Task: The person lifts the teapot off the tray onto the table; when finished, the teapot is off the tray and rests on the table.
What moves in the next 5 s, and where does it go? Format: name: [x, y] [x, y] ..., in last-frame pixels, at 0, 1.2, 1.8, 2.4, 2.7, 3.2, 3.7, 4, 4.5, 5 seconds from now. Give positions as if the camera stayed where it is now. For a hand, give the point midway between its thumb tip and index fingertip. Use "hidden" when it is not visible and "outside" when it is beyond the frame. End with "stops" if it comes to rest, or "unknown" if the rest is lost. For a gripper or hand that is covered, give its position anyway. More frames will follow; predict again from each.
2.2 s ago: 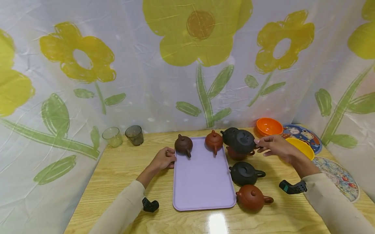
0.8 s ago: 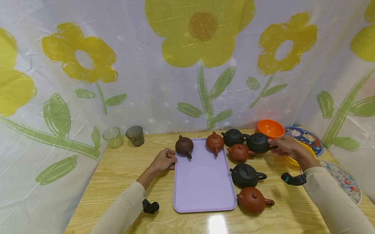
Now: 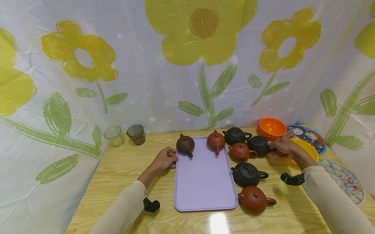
dark brown clay teapot: [185, 145] [185, 145] [185, 145] [185, 145] [185, 145] [185, 145] [186, 145] [186, 144] [188, 146] [212, 153]
right hand: [262, 146] [261, 137] [225, 140] [191, 150] [185, 152] [184, 151] [185, 150] [185, 149] [193, 150] [219, 158]

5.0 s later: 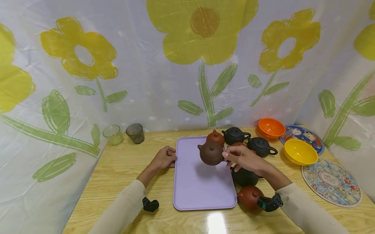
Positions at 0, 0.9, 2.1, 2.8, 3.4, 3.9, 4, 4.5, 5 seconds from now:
dark brown clay teapot: [212, 153] [261, 157] [271, 166] stops
right hand: [219, 157] [268, 163] [278, 169] [236, 145] [216, 142] [211, 142] stops

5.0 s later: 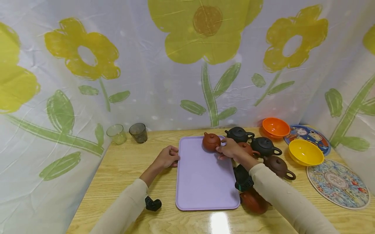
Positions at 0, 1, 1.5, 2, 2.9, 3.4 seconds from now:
red clay teapot: [212, 142] [211, 143] [214, 144] [235, 159] [290, 189] [287, 195]
right hand: [213, 144] [211, 147] [218, 149] [244, 164] [302, 194] [299, 199]

